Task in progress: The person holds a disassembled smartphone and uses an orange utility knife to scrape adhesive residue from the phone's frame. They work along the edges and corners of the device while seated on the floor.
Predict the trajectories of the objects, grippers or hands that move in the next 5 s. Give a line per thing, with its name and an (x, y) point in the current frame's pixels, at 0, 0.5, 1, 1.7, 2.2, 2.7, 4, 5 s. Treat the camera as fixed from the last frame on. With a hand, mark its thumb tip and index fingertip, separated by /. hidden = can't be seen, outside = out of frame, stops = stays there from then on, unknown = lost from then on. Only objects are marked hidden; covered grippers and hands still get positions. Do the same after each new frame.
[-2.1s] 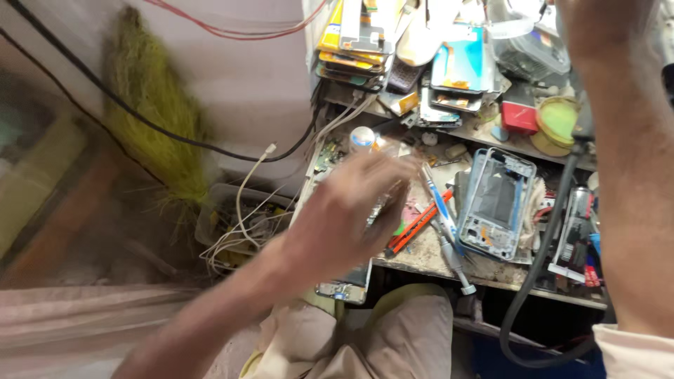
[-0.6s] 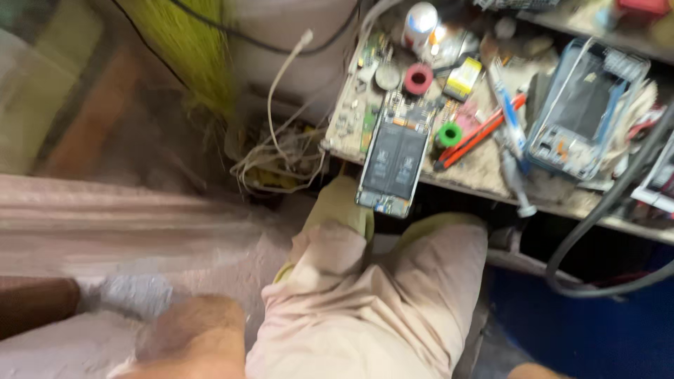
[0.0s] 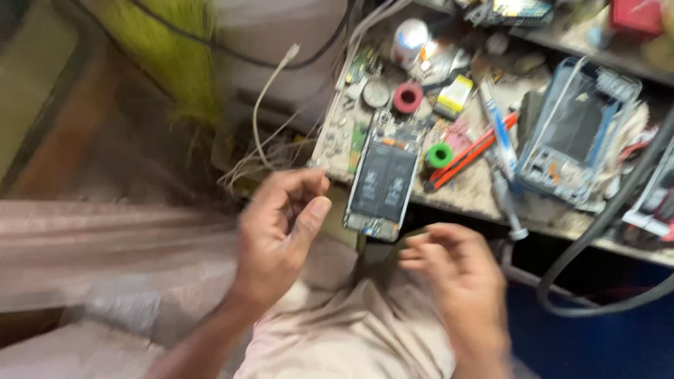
disassembled smartphone body: (384, 179) (378, 211) (347, 207) (361, 214) (365, 233) (364, 241) (360, 230) (380, 207)
left hand: (326, 206)/(324, 183) (346, 232)/(366, 220) (323, 179)/(384, 181) (337, 188)/(396, 192) (357, 215)/(396, 218) (370, 235)/(395, 231) (355, 221)/(397, 208) (389, 215)/(380, 158)
right hand: (431, 242)/(433, 225) (391, 263)/(379, 250) (382, 274)/(385, 261) (380, 279)/(382, 267) (400, 223)/(402, 209) (400, 226)/(401, 214) (373, 290)/(378, 279) (378, 282)/(384, 229)

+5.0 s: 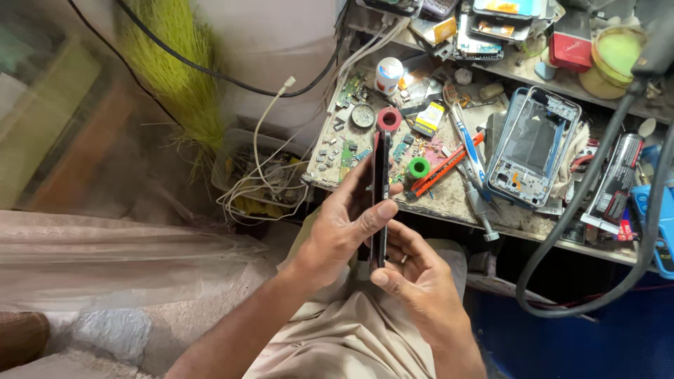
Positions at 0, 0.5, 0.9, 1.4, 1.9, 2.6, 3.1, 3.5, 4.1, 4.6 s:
disassembled smartphone body: (380, 200) (362, 197) (351, 195) (344, 193) (352, 194) (359, 193) (366, 188) (367, 186) (353, 190) (360, 169)
pink-backed display panel: (374, 195) (338, 196) (326, 199) (302, 158) (314, 164) (333, 187) (346, 202) (347, 196) hidden hidden
left hand: (389, 207)/(380, 154) (332, 184)/(370, 149) (304, 183)/(364, 146) (292, 172)/(353, 133) (303, 179)/(369, 142) (301, 173)/(364, 142) (315, 152)/(376, 138) (319, 151)/(372, 143) (296, 147)/(348, 119) (334, 167)/(311, 115)
right hand: (378, 275)/(383, 225) (359, 270)/(387, 217) (349, 274)/(397, 216) (393, 247)/(389, 230) (375, 260)/(392, 222) (358, 259)/(405, 200) (359, 254)/(401, 202) (358, 250)/(395, 203) (358, 255)/(400, 198) (379, 221)/(405, 163)

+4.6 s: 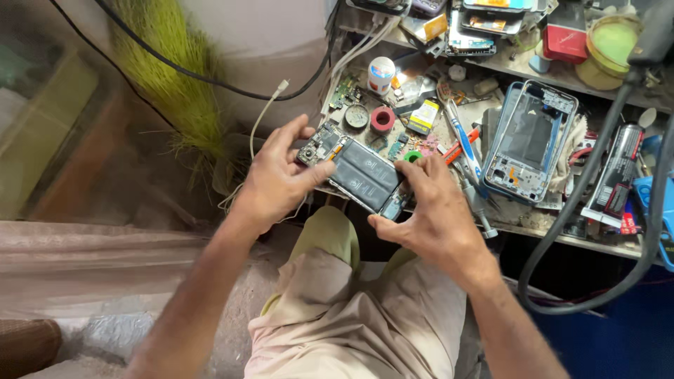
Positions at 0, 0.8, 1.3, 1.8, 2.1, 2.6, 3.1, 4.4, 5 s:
disassembled smartphone body: (355, 171) (376, 175) (377, 175) (379, 171) (370, 186) (362, 249) (355, 267) (337, 253) (322, 254)
pink-backed display panel: hidden hidden hidden (378, 200) (371, 193) (359, 179) (359, 179) (361, 171) (444, 110)
left hand: (328, 169)/(304, 119) (361, 210)/(410, 141) (365, 207)/(417, 139) (374, 203)/(422, 120) (341, 198)/(402, 143) (299, 297)/(274, 201) (336, 253)/(353, 221) (321, 234)/(338, 207) (305, 235)/(323, 209)
right hand: (376, 222)/(400, 162) (400, 203)/(419, 146) (428, 165)/(424, 160) (427, 204)/(434, 174) (423, 235)/(434, 204) (382, 289)/(383, 268) (395, 327)/(424, 287) (387, 215)/(404, 160) (450, 156)/(492, 119)

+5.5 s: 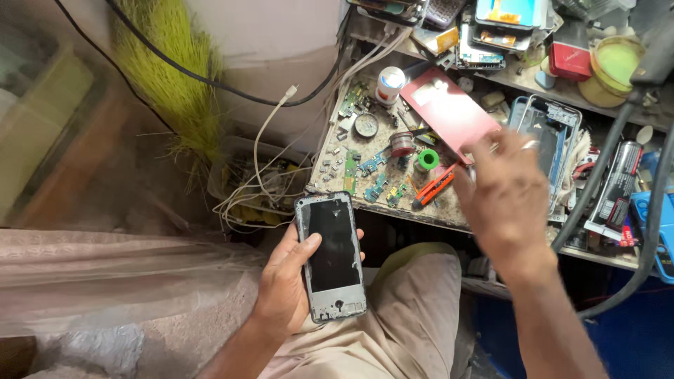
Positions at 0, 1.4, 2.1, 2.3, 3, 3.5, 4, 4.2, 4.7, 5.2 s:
disassembled smartphone body: (331, 257) (357, 285) (400, 307) (390, 323) (373, 347) (372, 358) (368, 355) stops
pink-backed display panel: (451, 116) (428, 132) stops
orange utility knife: (440, 182) (628, 260) (436, 330) (414, 337) (406, 349) (403, 357) (391, 354) stops
left hand: (316, 238)/(332, 212) (346, 256)/(356, 248) (389, 283)/(392, 276) (382, 289)/(379, 297) (364, 315)/(363, 304) (365, 330)/(368, 322) stops
right hand: (455, 178)/(464, 151) (635, 248)/(662, 233) (441, 317)/(443, 309) (413, 322)/(413, 302) (404, 340)/(405, 322) (399, 353)/(402, 336) (385, 349)/(389, 333) stops

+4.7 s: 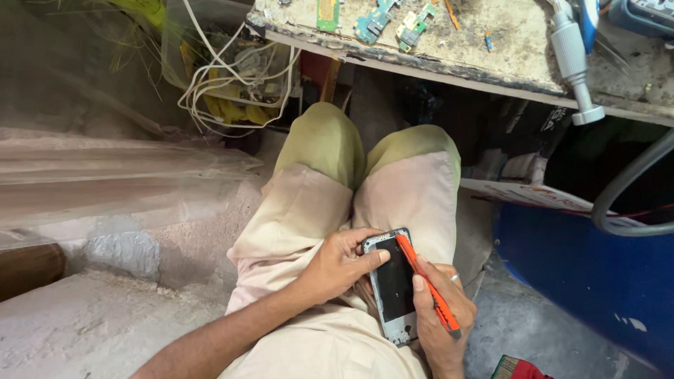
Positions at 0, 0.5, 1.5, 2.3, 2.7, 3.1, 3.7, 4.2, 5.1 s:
disassembled smartphone body: (394, 286) (393, 285) (439, 154) (460, 61) (459, 51) (457, 45) (462, 43) (459, 48) (454, 52)
orange utility knife: (428, 285) (428, 284) (567, 185) (444, 86) (436, 81) (436, 76) (430, 80) (456, 92) (455, 120)
left hand: (387, 255)/(394, 247) (385, 255)/(391, 247) (387, 155)/(376, 99) (382, 60)/(360, 1) (380, 52)/outside (379, 48)/outside (382, 47)/outside (383, 59)/(357, 3) (385, 82)/(377, 24)
right hand: (417, 278)/(421, 259) (417, 276)/(422, 258) (568, 185)/(557, 140) (417, 73)/(424, 17) (412, 69)/(416, 11) (414, 61)/(421, 6) (407, 66)/(413, 12) (442, 70)/(454, 23) (444, 116)/(445, 69)

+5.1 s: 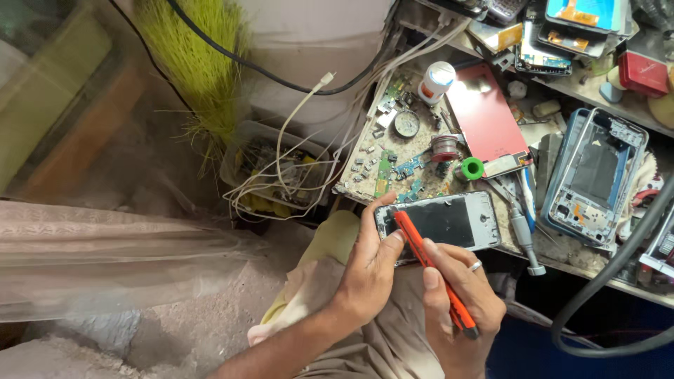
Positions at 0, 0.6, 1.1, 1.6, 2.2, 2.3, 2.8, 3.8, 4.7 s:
disassembled smartphone body: (437, 226) (439, 227) (439, 227) (439, 227) (427, 235) stops
orange utility knife: (436, 274) (436, 273) (436, 274) (436, 271) (529, 274) (523, 273) (509, 266) (498, 263) (503, 263)
left hand: (397, 234)/(395, 196) (398, 234)/(395, 195) (399, 234)/(396, 197) (401, 236)/(397, 201) (390, 241)/(388, 206) stops
right hand: (431, 269)/(433, 246) (429, 270)/(431, 247) (429, 269)/(433, 248) (433, 265)/(436, 243) (514, 248)/(530, 244) (510, 243)/(523, 231) (495, 235)/(501, 218) (486, 233)/(494, 216) (489, 234)/(500, 216)

